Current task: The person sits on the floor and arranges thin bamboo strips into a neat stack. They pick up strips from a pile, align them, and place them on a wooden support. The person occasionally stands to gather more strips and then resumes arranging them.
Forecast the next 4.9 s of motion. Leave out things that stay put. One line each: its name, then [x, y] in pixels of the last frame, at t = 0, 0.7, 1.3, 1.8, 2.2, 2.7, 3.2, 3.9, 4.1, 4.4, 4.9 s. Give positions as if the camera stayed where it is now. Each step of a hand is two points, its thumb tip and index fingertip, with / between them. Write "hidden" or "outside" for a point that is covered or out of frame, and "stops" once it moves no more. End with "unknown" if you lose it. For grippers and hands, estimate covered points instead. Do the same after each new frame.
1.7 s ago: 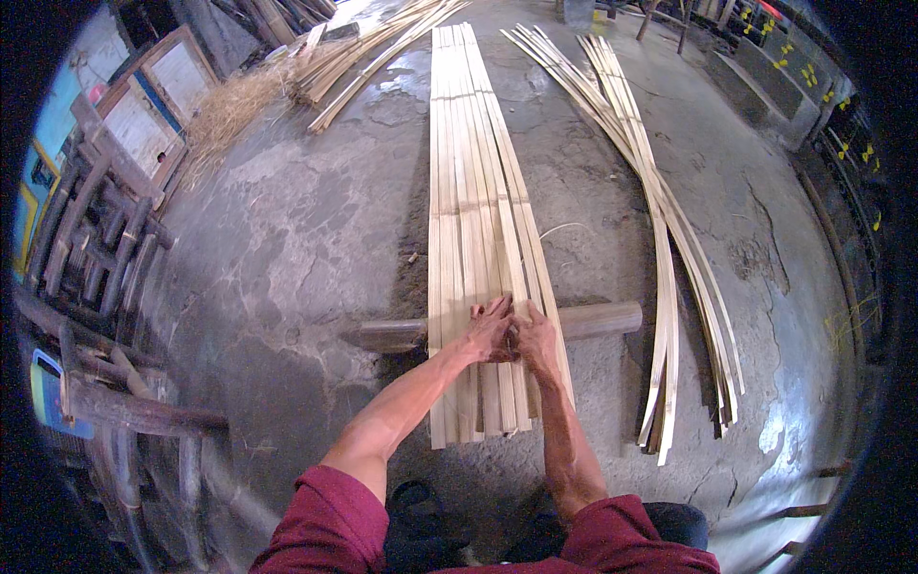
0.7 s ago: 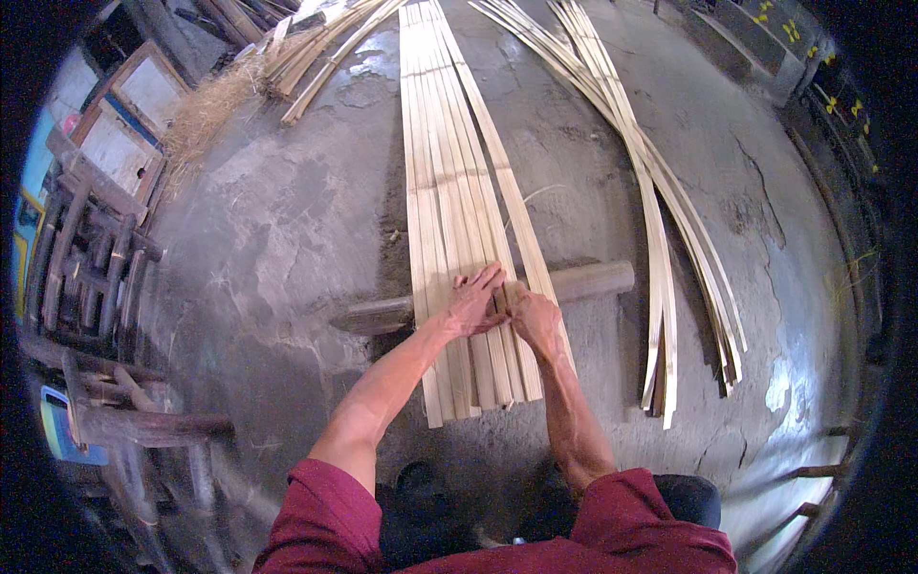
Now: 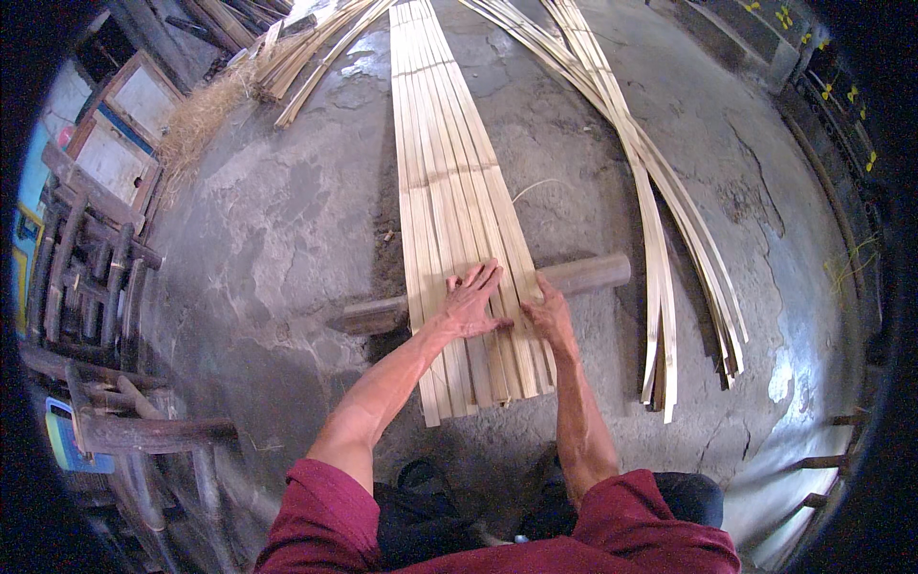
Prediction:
right hand: [522, 306]/[539, 278] [532, 301]/[537, 279] [526, 298]/[533, 275] [520, 302]/[534, 271] [518, 306]/[535, 270] [522, 302]/[535, 273] [528, 296]/[538, 273] [528, 300]/[545, 279] [543, 233]/[559, 211] [540, 227]/[532, 203] [527, 260]/[530, 239]

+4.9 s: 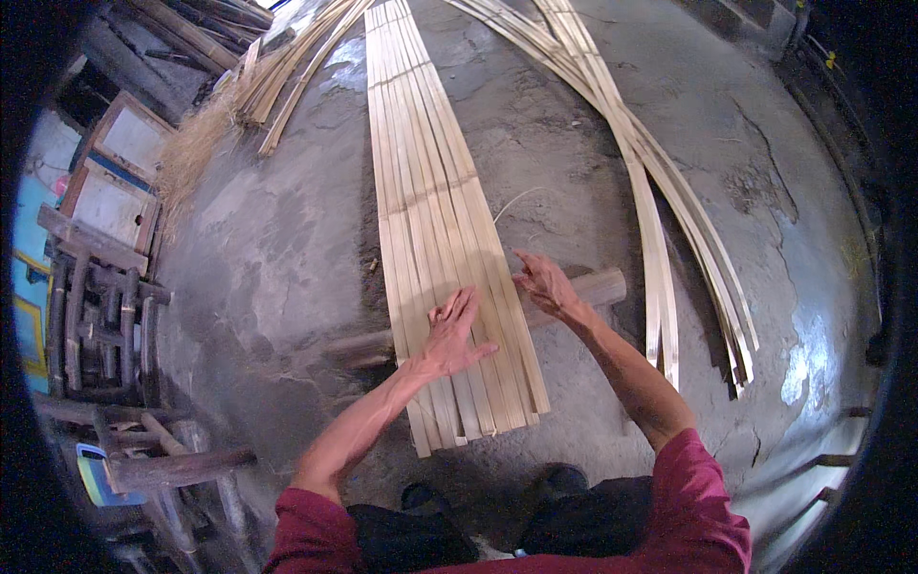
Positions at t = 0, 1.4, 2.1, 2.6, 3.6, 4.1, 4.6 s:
long pale bamboo strip: [485, 215] [483, 202] [499, 166] [472, 194] [480, 197] [482, 199] [500, 188]
long pale bamboo strip: hidden hidden [475, 194] [475, 194] [475, 194] [486, 195] [511, 171]
right hand: [517, 279]/[519, 255] [520, 301]/[516, 269] [522, 248]/[529, 221] [486, 257]/[491, 245] [496, 286]/[497, 260] [511, 274]/[515, 243] [543, 251]/[547, 223]

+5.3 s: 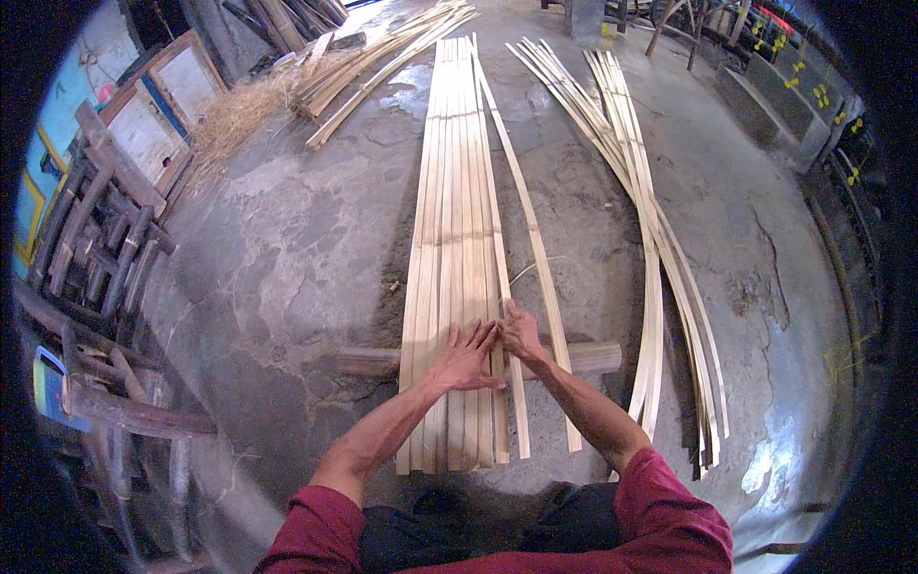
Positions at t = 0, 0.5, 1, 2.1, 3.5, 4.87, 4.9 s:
long pale bamboo strip: [541, 255] [541, 255] [541, 255] [526, 251] [406, 265] [401, 276] [401, 276]
long pale bamboo strip: [501, 255] [501, 258] [477, 204] [394, 266] [373, 268] [388, 278] [388, 278]
right hand: [502, 313]/[503, 321] [502, 320]/[508, 309] [490, 264]/[489, 227] [531, 324]/[544, 301] [400, 328]/[419, 308] [418, 363]/[415, 345] [422, 363]/[419, 345]

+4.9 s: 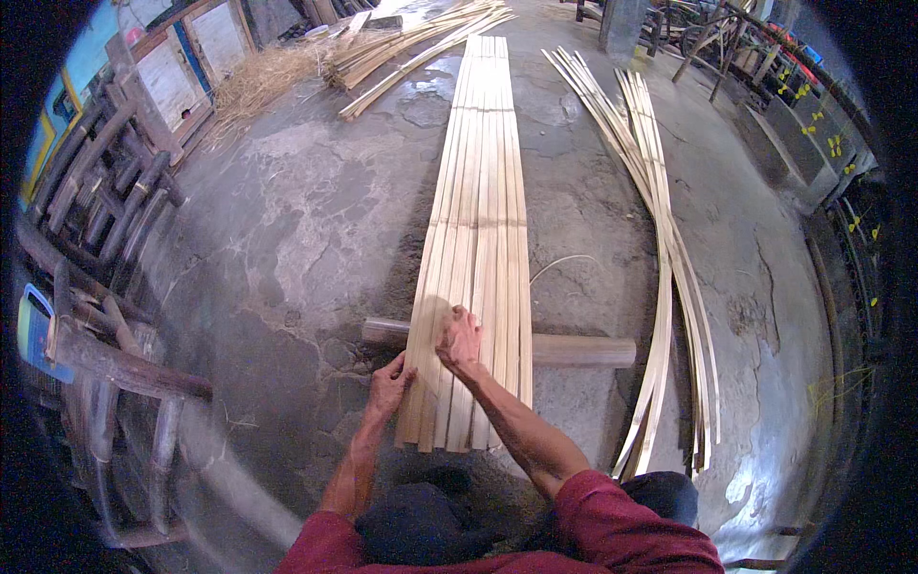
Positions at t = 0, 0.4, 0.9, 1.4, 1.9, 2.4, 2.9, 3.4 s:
long pale bamboo strip: [427, 247] [429, 240] [446, 232] stops
long pale bamboo strip: hidden hidden hidden [681, 255] [575, 211] [535, 243] stops
long pale bamboo strip: hidden hidden hidden hidden hidden [654, 218] [546, 224] [500, 246]
left hand: [413, 370]/[407, 352] [415, 365]/[410, 346] [490, 381]/[483, 341] [508, 411]/[505, 356] [553, 387]/[561, 354] [504, 398]/[493, 347] [546, 395]/[549, 366] [489, 385]/[479, 336]
right hand: [444, 337]/[442, 319] [547, 291]/[546, 288] [514, 362]/[515, 373] [703, 384]/[708, 382] [698, 374]/[704, 366] [644, 333]/[639, 339] [650, 359]/[659, 355] [689, 357]/[693, 353]

